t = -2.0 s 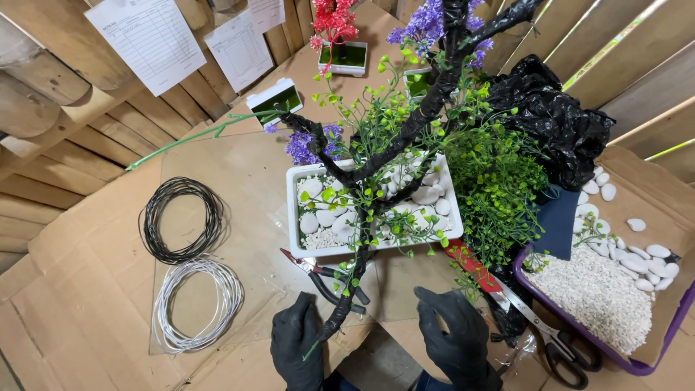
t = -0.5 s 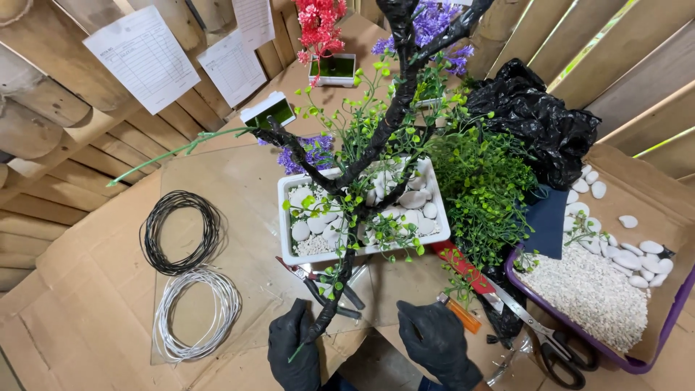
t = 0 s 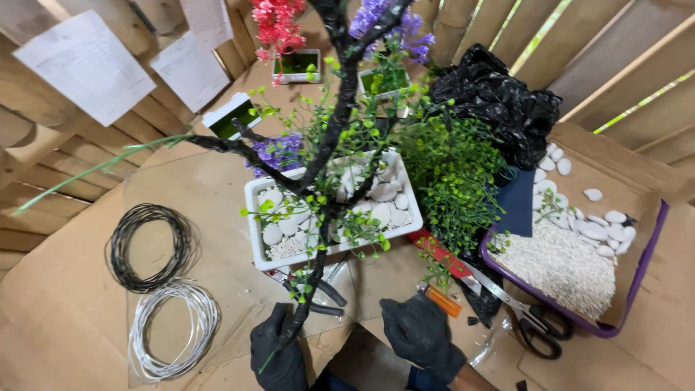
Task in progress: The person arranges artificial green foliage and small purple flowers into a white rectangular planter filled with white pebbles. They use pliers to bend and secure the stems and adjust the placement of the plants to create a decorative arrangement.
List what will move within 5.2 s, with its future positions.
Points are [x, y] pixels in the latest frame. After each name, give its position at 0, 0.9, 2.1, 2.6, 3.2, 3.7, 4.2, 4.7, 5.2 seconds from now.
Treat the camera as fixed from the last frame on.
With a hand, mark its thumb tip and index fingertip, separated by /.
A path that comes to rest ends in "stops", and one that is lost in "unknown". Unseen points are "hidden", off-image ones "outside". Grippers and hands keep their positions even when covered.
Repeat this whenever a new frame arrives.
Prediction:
green sprig with round leaves: hidden hidden [515, 202] [465, 305] [411, 324] [412, 337] [397, 310] [418, 315] [395, 306]
left hand: [291, 319]/[284, 304] [292, 313]/[282, 304] [288, 319]/[289, 305] [330, 341]/[336, 337] [379, 347]/[384, 344] [371, 343]/[381, 358] [355, 336]/[372, 343] [370, 356]/[352, 335] [360, 355]/[358, 334]
right hand: [385, 317]/[386, 300] [502, 209]/[499, 200] [515, 218]/[522, 220] [404, 317]/[405, 307] [385, 339]/[391, 324] [381, 350]/[382, 338] [376, 325]/[379, 317] [387, 328]/[390, 313] [379, 328]/[377, 306]

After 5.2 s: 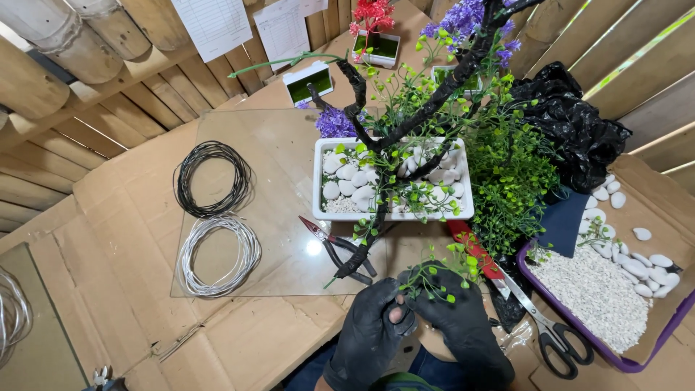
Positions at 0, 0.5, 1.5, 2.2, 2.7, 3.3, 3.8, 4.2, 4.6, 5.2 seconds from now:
green sprig with round leaves: [437, 276] [405, 309] [326, 258] [274, 224] [299, 223] [303, 227] [301, 229] [302, 230] stops
left hand: [400, 306]/[402, 288] [388, 293]/[402, 294] [341, 299]/[327, 258] [321, 235]/[314, 224] [338, 231]/[334, 223] [350, 224]/[341, 219] [346, 225]/[336, 218] [347, 225]/[339, 220] [352, 225]/[343, 219] [356, 226]/[344, 218]
right hand: [413, 295]/[414, 277] [404, 292]/[403, 285] [369, 288]/[354, 284] [392, 258]/[388, 245] [387, 249]/[379, 218] [386, 252]/[379, 217] [387, 249]/[375, 212] [385, 249]/[374, 214] [387, 250]/[378, 215] [386, 248]/[390, 227]

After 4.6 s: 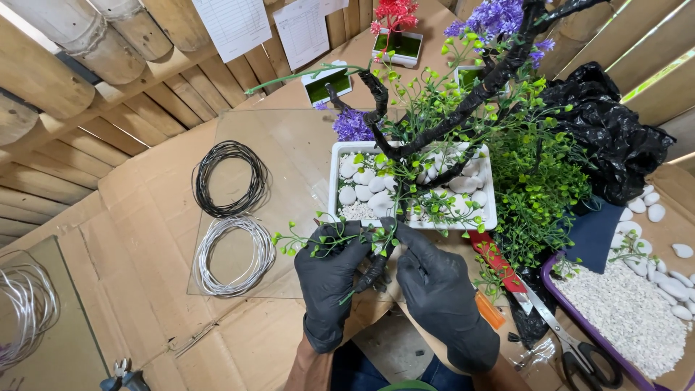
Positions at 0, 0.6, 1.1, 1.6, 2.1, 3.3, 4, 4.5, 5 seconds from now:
green sprig with round leaves: [320, 239] [320, 243] [320, 245] [321, 247] [322, 246] [323, 246] [325, 245] [324, 243] [334, 240]
left hand: [369, 235]/[360, 228] [373, 236]/[361, 227] [373, 239]/[358, 222] [376, 238]/[357, 218] [378, 238]/[354, 210] [372, 237]/[349, 207] [376, 241]/[356, 211] [373, 244]/[355, 211] [352, 272]/[336, 248]
right hand: [405, 261]/[397, 225] [404, 259]/[408, 239] [401, 259]/[405, 238] [400, 258]/[404, 239] [400, 260]/[406, 241] [399, 260]/[406, 240] [400, 255]/[407, 240] [402, 259]/[407, 239] [412, 288]/[412, 266]

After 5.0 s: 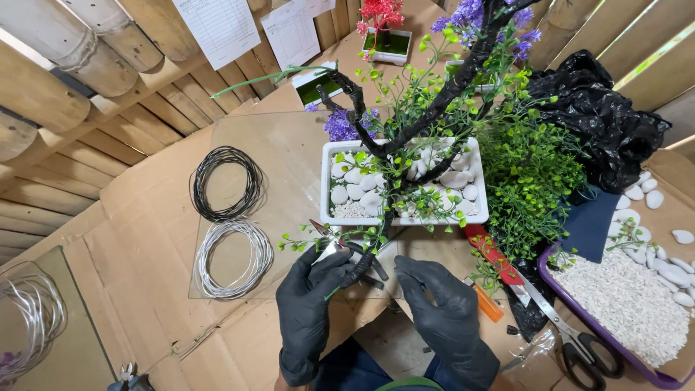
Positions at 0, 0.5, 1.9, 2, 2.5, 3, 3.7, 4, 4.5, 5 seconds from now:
green sprig with round leaves: [326, 239] [326, 239] [336, 219] [334, 219] [324, 236] [324, 236] [324, 245] [321, 235] [325, 222] [326, 222]
left hand: [343, 269]/[328, 246] [345, 284]/[343, 262] [355, 225]/[360, 248] [354, 226]/[358, 247] [330, 255]/[350, 265] [330, 271]/[337, 253] [378, 240]/[378, 229] [381, 244]/[380, 228] [378, 236]/[375, 229] [379, 236]/[372, 228]
right hand: [403, 283]/[402, 261] [402, 302]/[400, 282] [394, 255]/[387, 231] [392, 256]/[386, 231] [399, 264]/[399, 241] [412, 278]/[411, 256] [415, 279]/[414, 257] [415, 277]/[412, 257] [410, 280]/[406, 259] [406, 287]/[404, 265]

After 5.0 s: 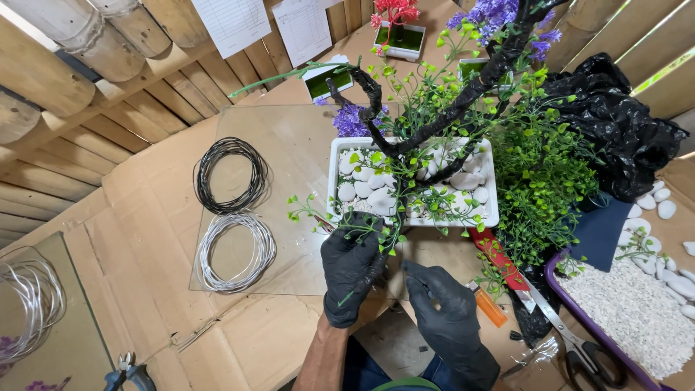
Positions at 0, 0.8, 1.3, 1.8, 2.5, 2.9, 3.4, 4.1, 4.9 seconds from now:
green sprig with round leaves: [331, 218] [339, 229] [339, 225] [331, 224] [337, 228] [332, 227] [333, 232] stops
left hand: [384, 235]/[377, 226] [377, 246]/[379, 237] [373, 241]/[370, 233] [376, 232]/[375, 234] [380, 236]/[377, 230] [386, 234]/[384, 229] [379, 245]/[377, 231] [332, 288]/[339, 287] [337, 290]/[336, 295]
right hand: [410, 288]/[409, 265] [420, 291]/[415, 272] [425, 296]/[421, 281] [418, 297]/[416, 280] [417, 296]/[414, 281] [417, 295]/[413, 280] [416, 296]/[412, 280] [414, 298]/[409, 282] [453, 313]/[453, 292]

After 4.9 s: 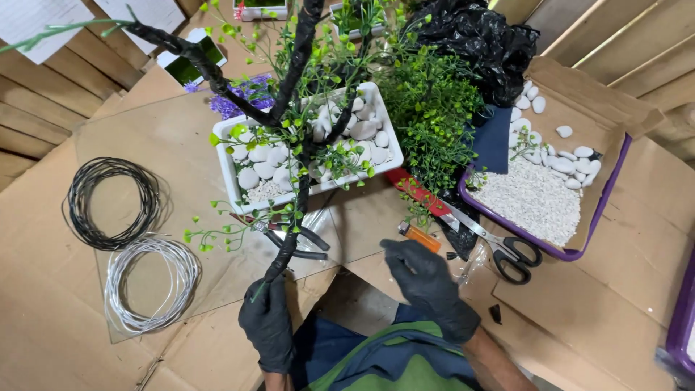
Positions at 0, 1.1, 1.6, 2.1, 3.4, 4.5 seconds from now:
bushy green leaf sprig: [416, 205] [448, 189] [408, 206] [398, 233] [369, 225] [383, 218]
left hand: [277, 282]/[278, 287] [277, 288]/[277, 280] [343, 263]/[329, 234] [375, 215]/[367, 198] [308, 231]/[310, 225] [240, 258]/[214, 254]
right hand: [389, 262]/[385, 243] [471, 186]/[470, 181] [443, 216]/[435, 209] [418, 219]/[417, 205] [395, 213]/[401, 185] [405, 214]/[402, 202]

